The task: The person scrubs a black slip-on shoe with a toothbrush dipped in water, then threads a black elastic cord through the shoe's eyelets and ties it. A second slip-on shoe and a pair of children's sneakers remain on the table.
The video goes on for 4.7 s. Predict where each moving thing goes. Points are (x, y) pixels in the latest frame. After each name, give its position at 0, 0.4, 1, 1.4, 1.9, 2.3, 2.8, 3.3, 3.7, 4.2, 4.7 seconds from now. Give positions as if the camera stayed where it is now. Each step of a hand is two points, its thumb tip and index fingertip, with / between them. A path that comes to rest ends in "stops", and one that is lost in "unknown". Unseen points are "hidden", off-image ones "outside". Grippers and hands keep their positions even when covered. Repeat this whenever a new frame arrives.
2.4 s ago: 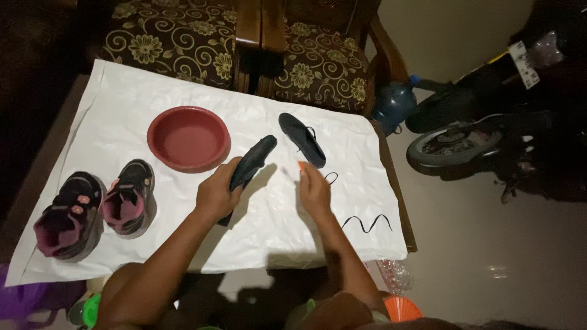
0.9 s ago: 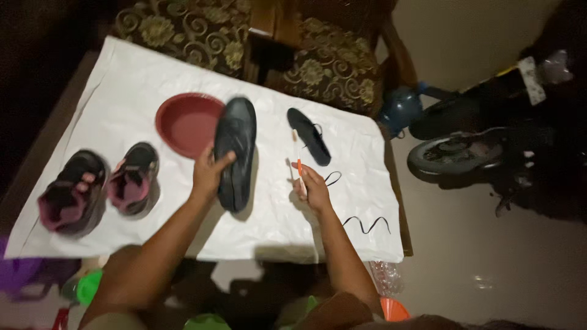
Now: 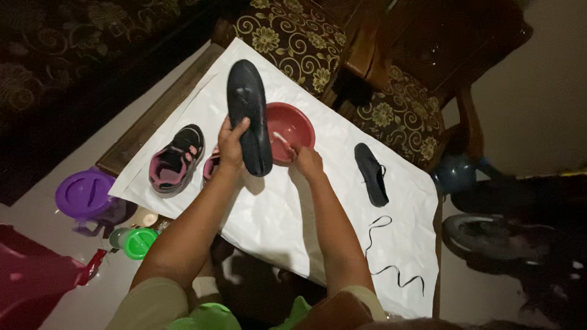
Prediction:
black slip-on shoe: (249, 117) (253, 121) (259, 124) (265, 126) (277, 130) (291, 140) (305, 159) (320, 179) (315, 168) (318, 176) (318, 176)
orange and white toothbrush: (290, 147) (285, 147) (300, 147) (305, 152) (311, 147) (308, 153) (362, 185) (361, 189) (365, 184) (355, 183) (357, 184)
left hand: (248, 120)/(247, 109) (252, 123)/(251, 111) (259, 125)/(258, 113) (264, 128)/(262, 115) (276, 131)/(275, 117) (291, 145)/(289, 123) (289, 150)/(304, 156) (312, 180)/(312, 149) (315, 174)/(311, 148) (312, 181)/(313, 148) (313, 181)/(313, 147)
right hand: (290, 149)/(291, 150) (291, 151)/(288, 147) (302, 154)/(301, 151) (310, 157)/(310, 154) (314, 159)/(316, 152) (313, 163)/(313, 155) (361, 199)/(359, 191) (358, 205)/(358, 198) (354, 201)/(361, 187) (356, 200)/(360, 187) (359, 203)/(359, 190)

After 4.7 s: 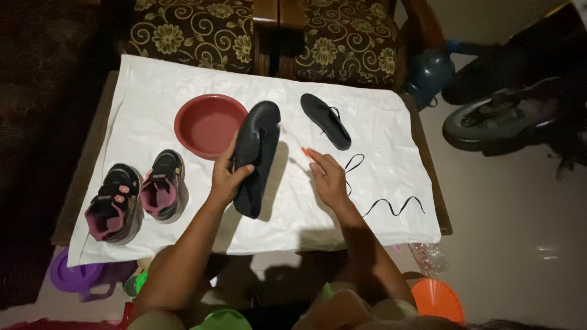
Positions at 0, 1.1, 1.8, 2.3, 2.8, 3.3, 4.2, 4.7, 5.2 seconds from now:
black slip-on shoe: (257, 159) (241, 151) (236, 149) (236, 146) (229, 148) (237, 148) (267, 164) (269, 163) (265, 153)
orange and white toothbrush: (302, 148) (277, 189) (281, 179) (268, 196) (269, 195) (275, 188) (312, 147) (283, 160) (288, 160)
left hand: (252, 167)/(239, 132) (238, 158)/(238, 136) (229, 149)/(238, 149) (230, 150)/(230, 130) (215, 143)/(235, 141) (230, 146)/(246, 144) (273, 175)/(249, 133) (273, 176)/(246, 137) (258, 173)/(252, 151)
right hand: (312, 166)/(307, 152) (294, 191)/(284, 182) (291, 185)/(280, 177) (285, 197)/(274, 188) (282, 197)/(273, 191) (288, 191)/(279, 182) (321, 160)/(317, 146) (303, 171)/(294, 158) (307, 171)/(299, 158)

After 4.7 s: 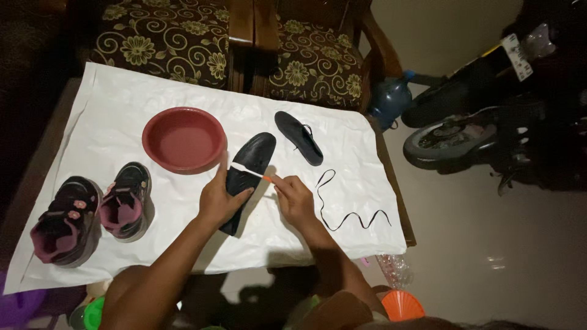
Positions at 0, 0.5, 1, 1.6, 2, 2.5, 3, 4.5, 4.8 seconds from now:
black slip-on shoe: (246, 180) (242, 170) (241, 171) (245, 208) (219, 185) (217, 168) (205, 166) (212, 173) (229, 188)
orange and white toothbrush: (260, 176) (265, 176) (275, 168) (227, 147) (219, 136) (259, 144) (259, 154) (237, 161) (223, 153)
left hand: (250, 192)/(223, 153) (234, 189)/(229, 167) (230, 187)/(232, 164) (247, 213)/(243, 193) (229, 191)/(220, 160) (222, 182)/(216, 147) (216, 175)/(214, 141) (222, 175)/(201, 156) (243, 193)/(220, 150)
right hand: (280, 188)/(271, 175) (283, 187)/(276, 175) (292, 182)/(287, 173) (244, 155)/(240, 148) (235, 148)/(229, 139) (269, 159)/(265, 148) (271, 167)/(266, 156) (231, 163)/(228, 149) (264, 157)/(268, 141)

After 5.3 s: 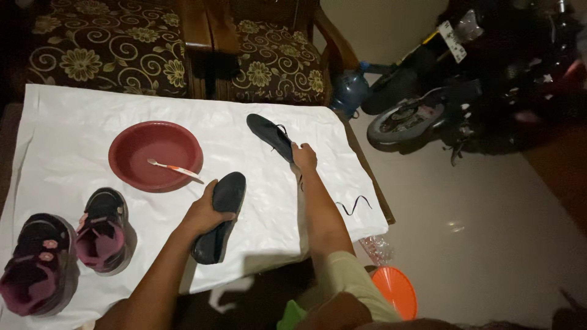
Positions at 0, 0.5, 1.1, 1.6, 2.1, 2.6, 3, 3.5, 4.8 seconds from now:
black slip-on shoe: (221, 215) (220, 212) (207, 215) (207, 212) (215, 192) (196, 216) stops
black slip-on shoe with laces: (271, 137) (271, 137) (272, 141) (271, 140) (278, 141) (231, 162) (246, 182) (249, 182) (286, 154)
left hand: (233, 219)/(214, 180) (229, 212)/(207, 180) (217, 214)/(195, 181) (216, 213)/(195, 182) (221, 198)/(210, 177) (242, 196)/(207, 160) (239, 205)/(224, 170) (241, 204)/(228, 169) (187, 221)/(183, 198)
right hand: (293, 145)/(302, 147) (300, 147)/(305, 147) (295, 148)/(299, 153) (295, 154)/(296, 148) (282, 184)/(289, 167) (256, 211)/(263, 187) (269, 192)/(272, 179) (274, 192)/(270, 182) (315, 164)/(317, 160)

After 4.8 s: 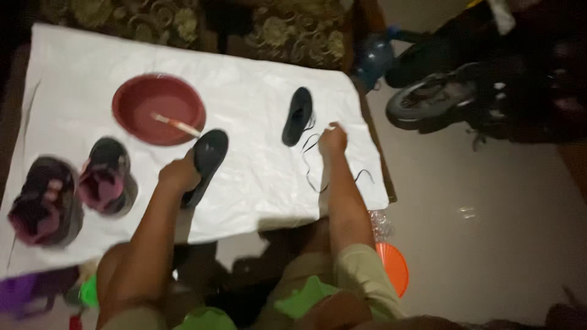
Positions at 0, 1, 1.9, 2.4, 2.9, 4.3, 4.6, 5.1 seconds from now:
black slip-on shoe: (204, 167) (207, 169) (228, 174) (231, 170) (227, 179) stops
left hand: (194, 174)/(192, 152) (198, 169)/(195, 154) (222, 180)/(229, 150) (242, 175)/(226, 153) (225, 155)/(225, 161) (223, 160)/(227, 156) (225, 161)/(229, 155) (228, 163)/(230, 155)
right hand: (327, 129)/(329, 125) (310, 134)/(308, 126) (252, 156)/(250, 153) (243, 159)/(244, 156) (243, 155)/(244, 155) (238, 157)/(239, 156) stops

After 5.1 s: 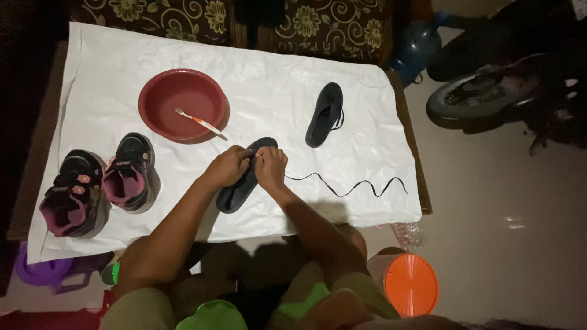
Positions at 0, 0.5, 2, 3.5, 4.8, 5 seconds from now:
black elastic cord: (334, 192) (333, 191) (332, 191) (332, 193) (321, 190) (341, 192)
left hand: (247, 161)/(250, 152) (247, 160)/(250, 151) (245, 150)/(245, 149) (251, 157)/(247, 148) (248, 166)/(241, 141) (250, 166)/(244, 143)
right hand: (257, 154)/(259, 153) (258, 154)/(259, 153) (256, 153)/(257, 152) (255, 154)/(256, 153) (253, 145)/(255, 146) (256, 109)/(257, 114)

